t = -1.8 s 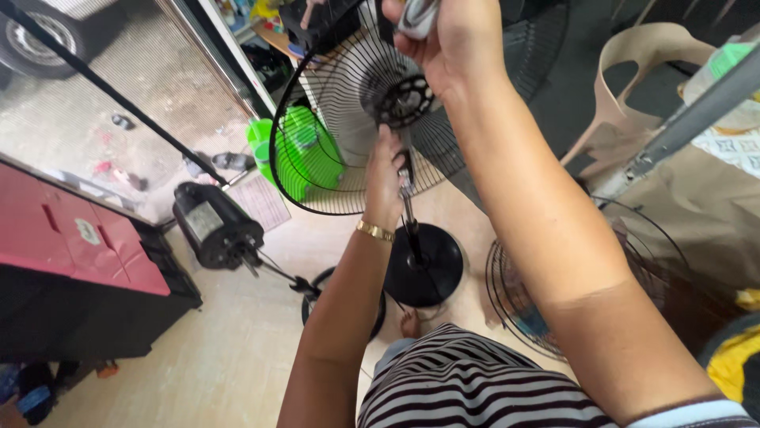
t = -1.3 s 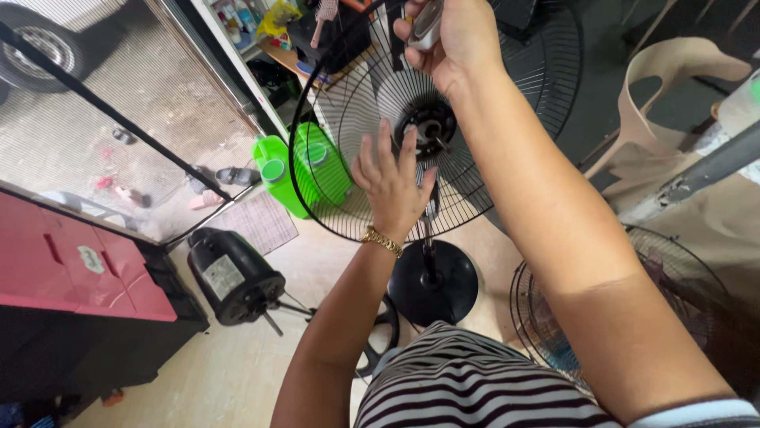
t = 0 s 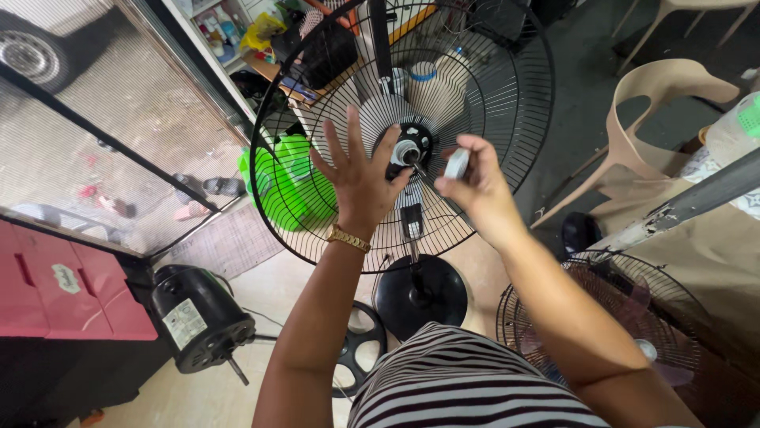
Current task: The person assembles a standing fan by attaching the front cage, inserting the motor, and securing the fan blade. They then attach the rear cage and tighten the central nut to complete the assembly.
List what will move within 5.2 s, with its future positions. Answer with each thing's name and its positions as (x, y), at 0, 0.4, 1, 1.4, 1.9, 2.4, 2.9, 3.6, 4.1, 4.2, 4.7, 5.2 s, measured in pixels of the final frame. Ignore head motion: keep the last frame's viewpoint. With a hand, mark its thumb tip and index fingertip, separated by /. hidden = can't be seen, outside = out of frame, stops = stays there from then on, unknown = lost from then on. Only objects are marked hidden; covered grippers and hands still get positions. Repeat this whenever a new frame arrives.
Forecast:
light grey locking nut: (456, 164) (432, 183) (407, 160) (404, 161) (406, 156) stops
left hand: (411, 171)/(396, 127) (407, 187)/(398, 130) (405, 189)/(400, 128) (404, 188)/(398, 128) (408, 183)/(397, 125) stops
right hand: (442, 186)/(458, 145) (421, 202)/(440, 161) (410, 180)/(407, 146) (417, 178)/(401, 147) (399, 177)/(425, 143) (425, 174)/(407, 143) (410, 177)/(410, 138) (404, 175)/(421, 137) (409, 172)/(425, 138) (418, 176)/(411, 132) (419, 176)/(406, 152) (421, 171)/(396, 147)

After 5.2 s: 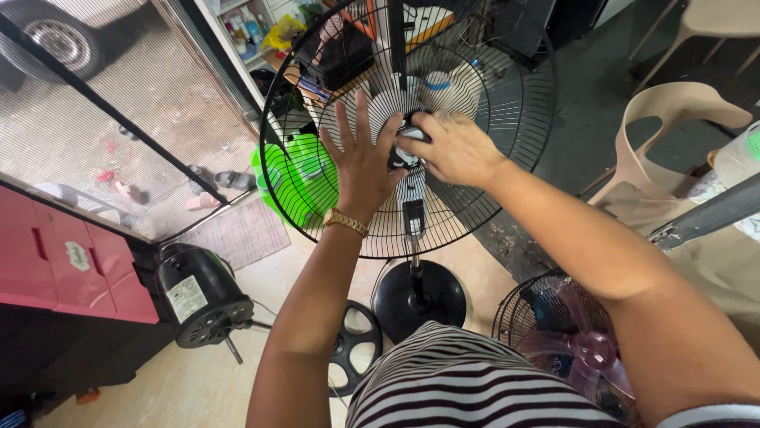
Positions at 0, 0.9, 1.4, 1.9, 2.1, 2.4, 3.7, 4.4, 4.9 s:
black wire rear fan cage: (408, 122) (406, 122) (404, 124) (406, 124) (407, 125) (407, 127) (415, 132) (392, 149) (392, 149)
translucent pink fan blade: (594, 348) (594, 348) (594, 348) (594, 348) (594, 348) (594, 348) (594, 348) (594, 348) (640, 337)
left hand: (408, 176)/(399, 116) (406, 176)/(396, 118) (405, 177)/(394, 113) (401, 174)/(396, 114) (405, 178)/(394, 114) (409, 178)/(388, 110) (405, 172)/(402, 116) (436, 201)/(395, 169) (557, 360)/(565, 325)
right hand: (426, 166)/(403, 140) (421, 167)/(396, 143) (423, 162)/(394, 148) (391, 161)/(423, 132) (413, 170)/(402, 133) (421, 156)/(402, 158) (399, 161)/(424, 135) (460, 238)/(471, 215) (562, 361)/(580, 347)

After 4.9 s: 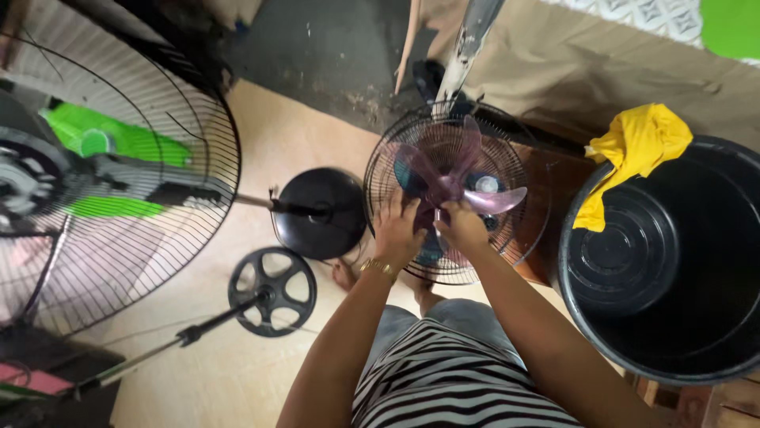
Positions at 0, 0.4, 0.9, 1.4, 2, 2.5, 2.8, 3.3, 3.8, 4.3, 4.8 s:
translucent pink fan blade: (445, 190) (462, 206) (463, 193) (453, 176) (441, 167) (403, 157) (326, 176) (198, 221) (169, 237) (89, 195) (65, 193)
small round grey blade cap: (486, 185) (486, 185) (486, 185) (503, 183) (503, 162) (503, 141) (472, 125) (394, 149) (279, 185) (224, 153) (206, 150)
left hand: (425, 234)/(416, 200) (435, 240)/(420, 203) (431, 212)/(433, 199) (443, 201)/(438, 206) (449, 205)/(441, 196) (423, 206)/(392, 161) (364, 230)/(329, 172) (255, 271)/(224, 213) (214, 284)/(185, 239) (157, 219)/(63, 182) (131, 212)/(53, 169)
right hand: (436, 227)/(446, 206) (458, 244)/(463, 244) (491, 223)/(475, 233) (494, 210)/(494, 177) (493, 204)/(497, 187) (523, 127)/(503, 125) (492, 96)/(462, 100) (364, 133)/(358, 131) (254, 202)/(257, 182) (193, 164)/(201, 155) (172, 159)/(182, 149)

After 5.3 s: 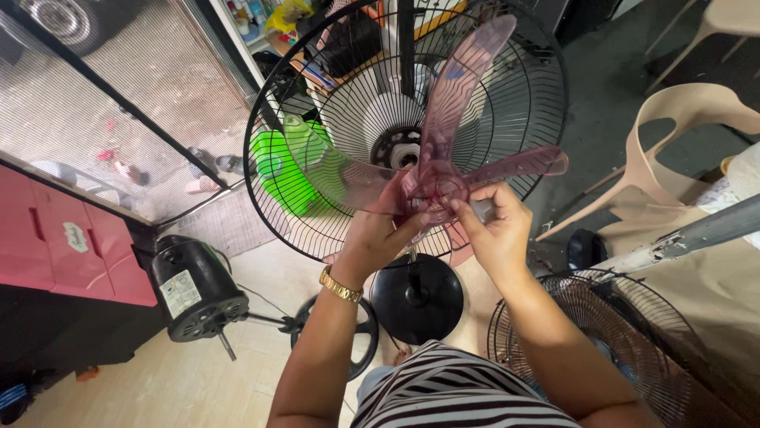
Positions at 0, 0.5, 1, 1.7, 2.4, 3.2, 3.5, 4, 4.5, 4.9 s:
translucent pink fan blade: (436, 191) (437, 195) (432, 197) (432, 183) (431, 175) (435, 172) (431, 173) (433, 181) (434, 177) (440, 176)
small round grey blade cap: (481, 210) (484, 214) (478, 216) (477, 202) (464, 203) hidden hidden (496, 203) hidden hidden
left hand: (429, 217)/(407, 163) (431, 221)/(410, 165) (426, 223)/(408, 171) (422, 208)/(414, 156) (428, 206)/(409, 168) (432, 205)/(413, 172) (427, 197)/(411, 180) (424, 198)/(413, 155) (420, 199)/(408, 148) (423, 206)/(418, 152)
right hand: (457, 200)/(472, 201) (459, 205)/(475, 206) (456, 205)/(470, 206) (455, 190)/(470, 191) (449, 188)/(461, 178) (439, 188)/(447, 180) (435, 187)/(442, 182) (468, 190)/(482, 187) (453, 195)/(446, 155) (453, 188)/(449, 148)

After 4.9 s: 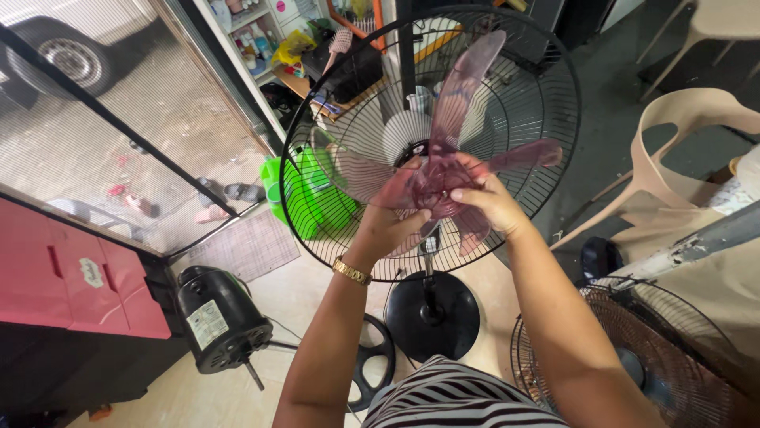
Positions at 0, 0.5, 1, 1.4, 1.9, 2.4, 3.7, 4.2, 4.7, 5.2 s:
translucent pink fan blade: (442, 185) (444, 181) (441, 178) (436, 180) (435, 183) (437, 181) (440, 170) (443, 176) (441, 182) (441, 183)
left hand: (428, 215)/(419, 163) (434, 202)/(425, 163) (431, 197)/(422, 157) (425, 201)/(418, 164) (422, 204)/(416, 171) (427, 198)/(411, 162) (432, 187)/(419, 154) (431, 190)/(419, 163) (431, 199)/(418, 160) (430, 200)/(418, 165)
right hand: (456, 196)/(449, 158) (453, 191)/(445, 159) (450, 190)/(440, 159) (447, 192)/(441, 159) (445, 196)/(442, 160) (448, 195)/(443, 163) (442, 191)/(447, 182) (457, 201)/(472, 190) (461, 205)/(450, 163) (453, 199)/(442, 161)

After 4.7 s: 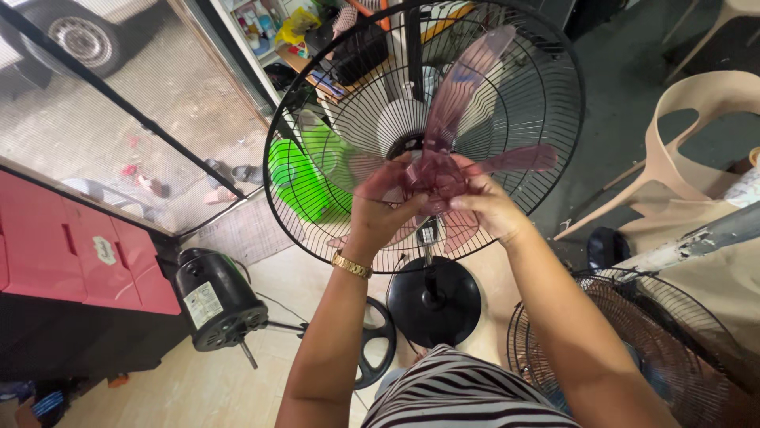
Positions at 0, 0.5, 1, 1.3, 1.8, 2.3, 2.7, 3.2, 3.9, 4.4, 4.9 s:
left hand: (423, 199)/(409, 158) (422, 199)/(411, 163) (420, 205)/(399, 169) (356, 211)/(338, 203) (291, 129)/(293, 129) (299, 127)/(303, 131) (297, 126)/(300, 124) (299, 125)/(302, 125) (307, 123)/(306, 123) (282, 130)/(289, 119) (288, 144)/(284, 127)
right hand: (455, 204)/(447, 159) (447, 198)/(437, 158) (449, 194)/(445, 160) (454, 195)/(472, 182) (431, 201)/(447, 184) (434, 198)/(451, 185) (435, 198)/(453, 185) (438, 198)/(453, 187) (447, 208)/(441, 202) (443, 201)/(445, 180) (441, 206)/(468, 184)

